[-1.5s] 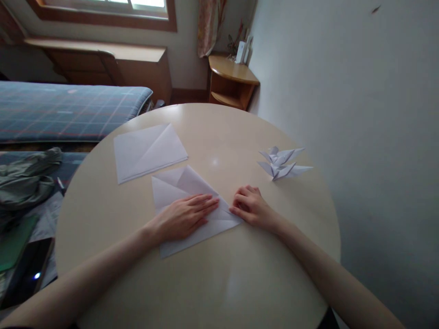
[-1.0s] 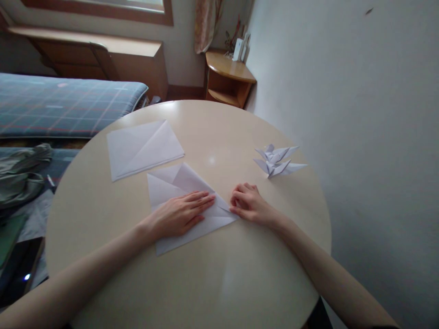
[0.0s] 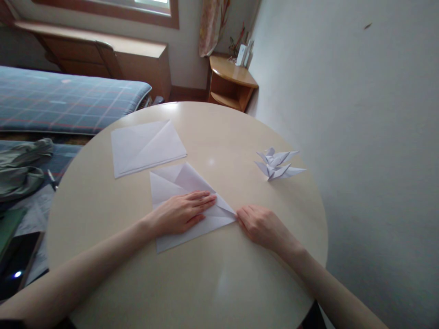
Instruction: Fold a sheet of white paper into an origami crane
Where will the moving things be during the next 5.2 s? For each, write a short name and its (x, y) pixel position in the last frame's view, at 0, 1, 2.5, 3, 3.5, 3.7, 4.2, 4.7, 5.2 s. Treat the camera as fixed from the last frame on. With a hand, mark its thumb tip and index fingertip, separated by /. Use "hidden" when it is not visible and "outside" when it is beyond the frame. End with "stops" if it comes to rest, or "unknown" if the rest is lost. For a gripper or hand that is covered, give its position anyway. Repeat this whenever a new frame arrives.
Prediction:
left hand: (205, 217)/(218, 202) (204, 217)/(219, 203) (202, 211)/(210, 195) (201, 212)/(214, 200) stops
right hand: (239, 216)/(241, 222) (228, 206)/(237, 211) (227, 206)/(237, 211) (227, 207)/(236, 208) (229, 209)/(236, 209) stops

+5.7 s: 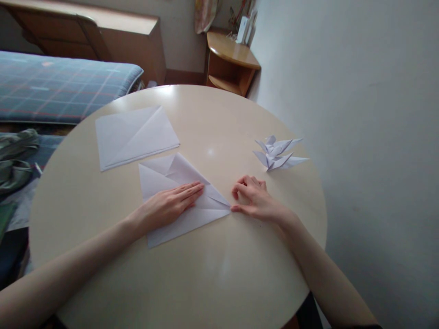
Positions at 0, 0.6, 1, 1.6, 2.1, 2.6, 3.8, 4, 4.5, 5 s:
creased white paper sheet: (174, 199) (175, 201) (175, 200) (177, 200) (180, 199) (180, 199) (176, 200) (176, 200) (175, 199) (183, 223)
left hand: (193, 205)/(206, 192) (194, 204)/(205, 193) (193, 204)/(205, 192) (195, 204)/(205, 192) (196, 203)/(206, 191) (196, 203)/(206, 191) (195, 204)/(207, 192) (194, 204)/(206, 192) (196, 201)/(203, 188) (207, 186)/(202, 180)
right hand: (229, 207)/(235, 200) (230, 195)/(238, 199) (225, 200)/(232, 200) (216, 189)/(223, 191) (210, 177)/(215, 177) (216, 185)/(222, 187) (236, 204)/(243, 210) (239, 196)/(241, 203) (221, 203)/(230, 203) (226, 184)/(229, 184)

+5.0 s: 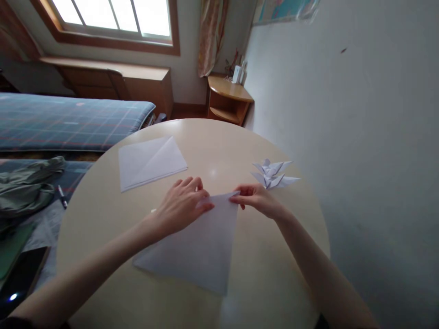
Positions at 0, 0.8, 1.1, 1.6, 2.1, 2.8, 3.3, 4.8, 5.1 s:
creased white paper sheet: (192, 239) (211, 268) (212, 269) stops
left hand: (212, 204)/(208, 199) (220, 222)/(211, 229) (218, 224)/(210, 230) (220, 224)/(214, 230) (220, 223)/(214, 229) (219, 223)/(212, 230) (220, 224)/(214, 229) stops
right hand: (230, 201)/(232, 202) (218, 197)/(226, 208) (218, 198)/(226, 208) (221, 197)/(228, 208) (221, 198)/(222, 203) (221, 196)/(223, 201) (222, 194)/(223, 200) (222, 199)/(225, 202) (220, 202)/(224, 206)

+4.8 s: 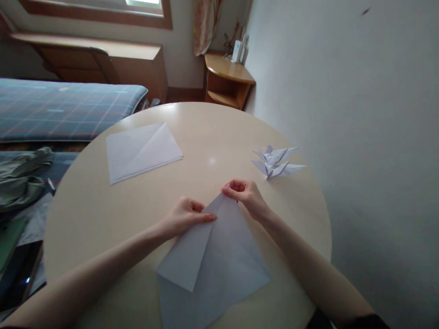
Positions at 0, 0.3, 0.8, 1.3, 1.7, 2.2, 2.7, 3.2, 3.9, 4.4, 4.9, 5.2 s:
creased white paper sheet: (210, 265) (211, 264) (211, 264) (212, 273) (212, 275) (218, 269) (224, 273) (219, 268) (198, 265) (190, 217) (193, 196) (203, 190)
left hand: (218, 216)/(213, 222) (218, 216)/(215, 220) (219, 215)/(215, 220) (214, 204)/(211, 211) (215, 204)/(213, 211) (216, 215)/(209, 221) (213, 228)/(202, 235) (213, 227)/(205, 229) (209, 220)/(201, 222) (205, 206)/(211, 204) (213, 216)/(218, 202) (214, 226)/(230, 215)
right hand: (220, 190)/(223, 193) (218, 193)/(223, 197) (220, 191)/(223, 198) (215, 198)/(224, 208) (214, 198)/(223, 209) (220, 193)/(227, 202) (221, 195)/(233, 203) (221, 193)/(234, 203) (225, 198)/(228, 202) (230, 186)/(230, 188) (234, 227)/(238, 228) (239, 184)/(233, 179)

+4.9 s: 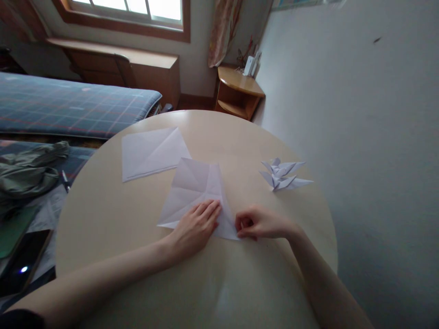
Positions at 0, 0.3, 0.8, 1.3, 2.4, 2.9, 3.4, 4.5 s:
creased white paper sheet: (199, 200) (210, 195) (211, 193) (212, 191) (205, 188) (207, 186) (209, 194) (215, 229)
left hand: (217, 223)/(223, 209) (217, 233)/(234, 223) (214, 256)/(227, 232) (211, 240)/(218, 239) (205, 215)/(217, 209) (205, 212)/(217, 203) (206, 224)/(213, 208) (221, 249)/(230, 229)
right hand: (237, 236)/(241, 237) (246, 193)/(240, 187) (234, 207)/(222, 193) (230, 206)/(221, 195) (232, 197)/(227, 198) (232, 213)/(221, 203) (235, 218)/(225, 208) (234, 207)/(224, 195)

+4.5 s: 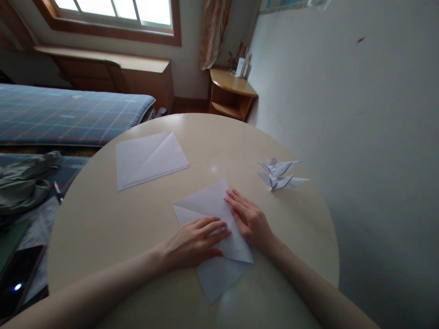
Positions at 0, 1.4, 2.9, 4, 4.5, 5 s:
left hand: (223, 254)/(230, 233) (222, 250)/(229, 225) (222, 247)/(230, 225) (221, 247)/(230, 226) (221, 242)/(229, 226) (230, 223)/(233, 215)
right hand: (234, 210)/(223, 198) (233, 212)/(226, 196) (234, 194)/(226, 185) (234, 191)/(226, 182) stops

